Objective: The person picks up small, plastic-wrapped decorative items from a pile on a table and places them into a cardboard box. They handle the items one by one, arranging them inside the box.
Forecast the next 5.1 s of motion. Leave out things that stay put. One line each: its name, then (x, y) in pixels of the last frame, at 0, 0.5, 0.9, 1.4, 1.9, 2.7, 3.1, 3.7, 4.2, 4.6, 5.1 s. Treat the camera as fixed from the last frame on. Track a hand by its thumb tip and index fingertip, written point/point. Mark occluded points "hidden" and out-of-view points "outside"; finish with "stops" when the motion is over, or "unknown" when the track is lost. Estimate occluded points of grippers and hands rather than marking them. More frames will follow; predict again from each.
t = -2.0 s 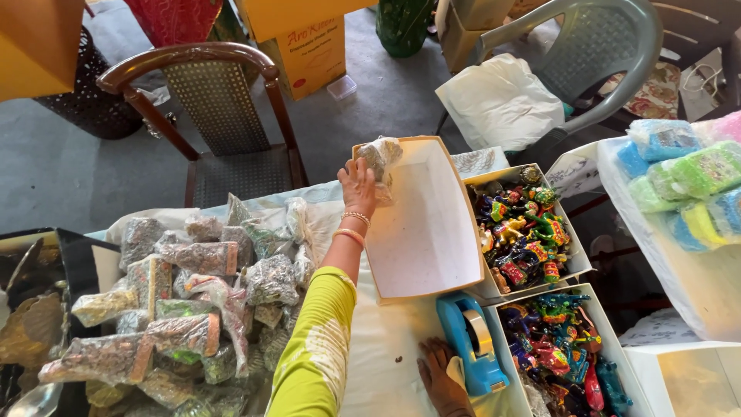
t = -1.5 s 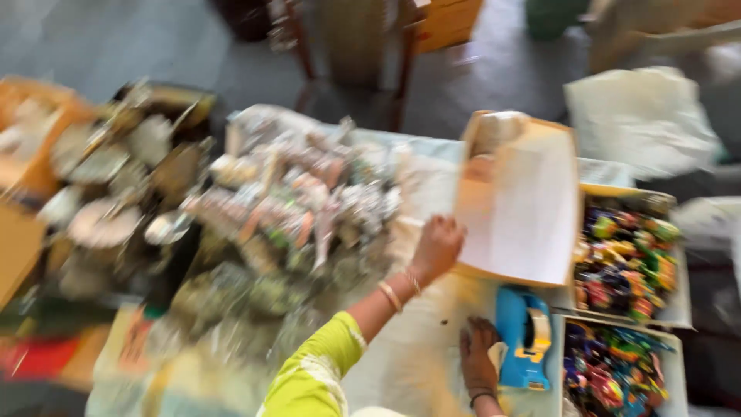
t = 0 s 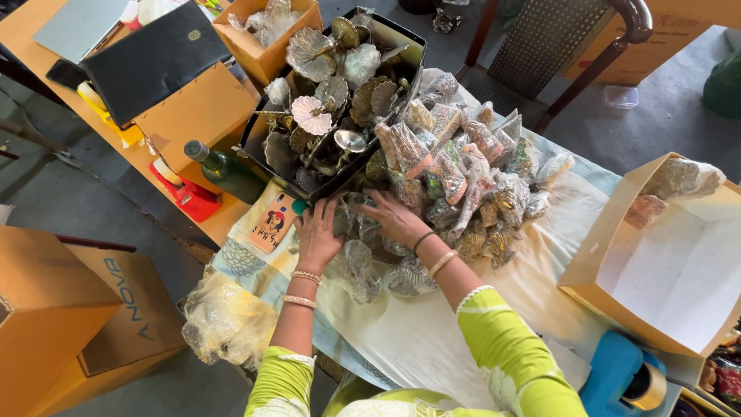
plastic-wrapped metal ornament: (366, 218) (359, 214) (370, 217) (384, 214) (380, 203) (735, 262) (693, 228) (705, 223) (711, 228) stops
plastic-wrapped metal ornament: (340, 215) (340, 214) (345, 215) (341, 216) (330, 218) (325, 219) (332, 217) (345, 214) (359, 211) (423, 243) (558, 298)
left hand: (344, 237)/(334, 196) (338, 236)/(331, 197) (345, 232)/(330, 198) (342, 237)/(323, 207) (337, 236)/(317, 208) (328, 230)/(316, 203) unknown
right hand: (380, 230)/(352, 207) (384, 221)/(365, 213) (384, 228)/(370, 216) (397, 228)/(390, 211) (390, 215)/(395, 204) (740, 265)/outside (724, 229)/(740, 220) (725, 217)/outside (500, 232)/(521, 210) (438, 262)/(460, 208) (577, 305)/(582, 280)

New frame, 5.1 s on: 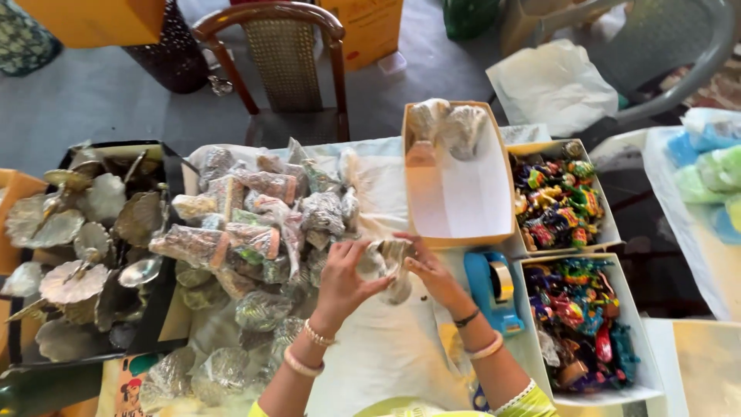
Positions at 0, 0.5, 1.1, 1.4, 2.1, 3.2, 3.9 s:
plastic-wrapped metal ornament: (388, 266) (415, 258) (411, 247) (413, 250) (452, 166) (473, 154) (474, 148)
left hand: (390, 280)/(369, 244) (425, 270)/(406, 232) (420, 257)/(412, 220) (423, 253)/(422, 218) (465, 163)/(460, 129) (482, 169)/(487, 118) (330, 337)/(332, 325)
right hand: (400, 262)/(393, 238) (417, 252)/(437, 227) (420, 249)/(422, 231) (419, 240)/(416, 234) (435, 300)/(435, 295) (426, 313)/(433, 301) (425, 292)/(429, 282)

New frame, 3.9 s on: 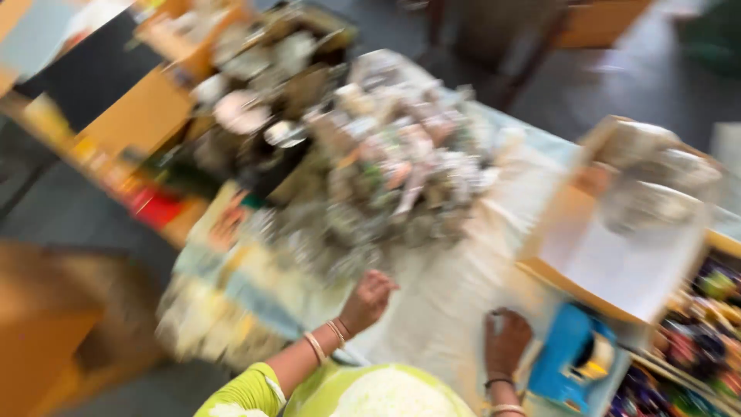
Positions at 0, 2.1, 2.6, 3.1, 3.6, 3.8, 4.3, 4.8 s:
plastic-wrapped metal ornament: hidden (655, 278) (633, 264) (635, 251) stops
plastic-wrapped metal ornament: hidden (355, 278) (480, 284) (639, 291) (649, 301) (644, 298) (621, 283) (621, 283)
wrapped ribbed gold ornament: (350, 231) (350, 231) (350, 231) (350, 231) (350, 231) (350, 231) (350, 231) (334, 228)
left hand: (386, 291)/(394, 283) (345, 298)/(339, 249) (467, 307)/(480, 255) (626, 311)/(641, 263) (646, 331)/(650, 282) (635, 330)/(647, 275) (429, 325)/(431, 311) (326, 243)/(313, 216)
right hand: (487, 318)/(497, 312) (654, 292)/(669, 300) (640, 280)/(665, 283) (674, 311)/(695, 311) (659, 335)/(674, 332) (654, 336)/(671, 331) (591, 333)/(590, 336) (421, 295)/(424, 286)

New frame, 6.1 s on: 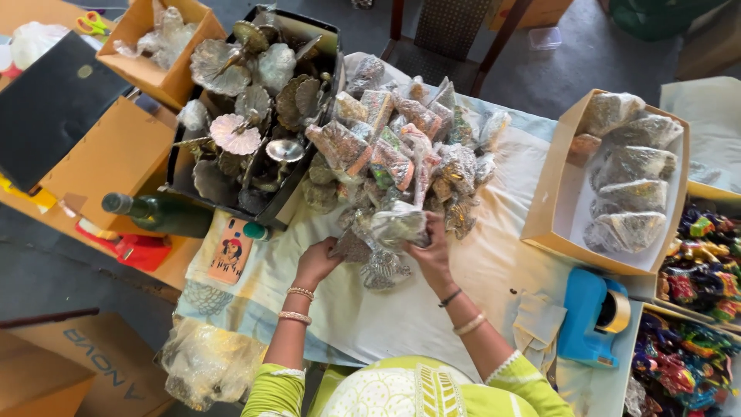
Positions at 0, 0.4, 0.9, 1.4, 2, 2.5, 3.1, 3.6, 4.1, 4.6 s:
wrapped ribbed gold ornament: (397, 224) (518, 250) (570, 252) (625, 185) (604, 161) (610, 164) stops
wrapped figurine with orange base: (342, 148) (342, 148) (342, 148) (342, 148) (342, 148) (342, 148) (342, 148) (362, 163) (397, 215) (470, 275)
wrapped leaf-shaped dish with stem: (351, 247) (358, 250) (369, 254) stops
left hand: (342, 255)/(337, 242) (383, 239)/(381, 233) (566, 256)/(570, 234) (618, 200)/(622, 181) (599, 181)/(612, 173) (537, 163)/(541, 159) (341, 132)/(335, 125) (357, 152)/(346, 139) (396, 217)/(395, 209) (423, 227)/(419, 214)
right hand: (398, 243)/(416, 217) (518, 263)/(536, 248) (573, 282)/(587, 262) (532, 311)/(537, 307) (527, 307)/(535, 301) (528, 306)/(535, 301) (531, 303)/(538, 299) (531, 304)/(538, 300) (527, 299)/(532, 295) (474, 282)/(471, 274)

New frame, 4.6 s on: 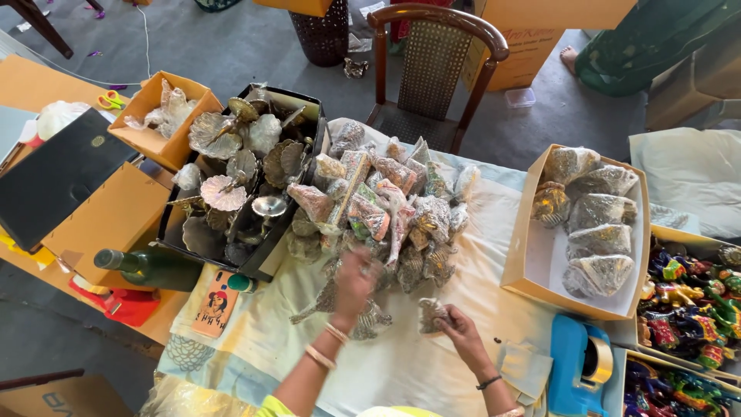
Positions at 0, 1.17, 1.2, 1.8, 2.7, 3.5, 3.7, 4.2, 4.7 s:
wrapped figurine with orange base: (433, 315) (439, 329) (438, 329) (440, 319) stops
wrapped pinkish figurine: (310, 200) (347, 252) (355, 260) (414, 305) (409, 304) stops
small wrapped metal ornament: (438, 265) (438, 265) (438, 265) (438, 265) (470, 278) (542, 218) stops
left hand: (377, 267)/(372, 255) (341, 256)/(325, 243) (350, 264)/(337, 249) (409, 306)/(411, 288) (401, 306)/(400, 283) (403, 302)/(401, 281) (404, 302)/(401, 280) (404, 303)/(401, 281) (400, 307)/(398, 288)
right hand: (437, 322)/(434, 314) (442, 330)/(449, 325) (441, 327)/(448, 324) (439, 285)/(454, 265) (451, 296)/(480, 263) (523, 222)/(560, 219) (523, 222)/(559, 219) (511, 220)/(531, 208) (394, 282)/(413, 243)

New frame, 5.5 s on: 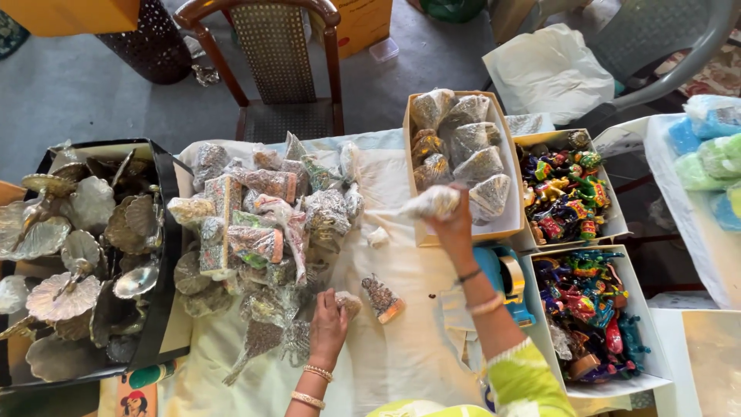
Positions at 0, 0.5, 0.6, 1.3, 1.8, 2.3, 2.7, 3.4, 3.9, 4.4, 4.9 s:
small wrapped metal ornament: (432, 204) (441, 180) (438, 179) (430, 180) (432, 183) stops
small wrapped silver ornament: (326, 213) (326, 213) (326, 213) (326, 213) (326, 213) (313, 210) (331, 207) (441, 199) (434, 205) stops
right hand: (412, 217)/(441, 192) (429, 182)/(463, 172) (426, 183)/(459, 171) (424, 187)/(442, 164) (408, 181)/(420, 159) (320, 233)/(301, 192) (329, 229)/(328, 186) (423, 204)/(457, 189) (426, 213)/(452, 190) (426, 214)/(451, 184) (334, 228)/(336, 198)

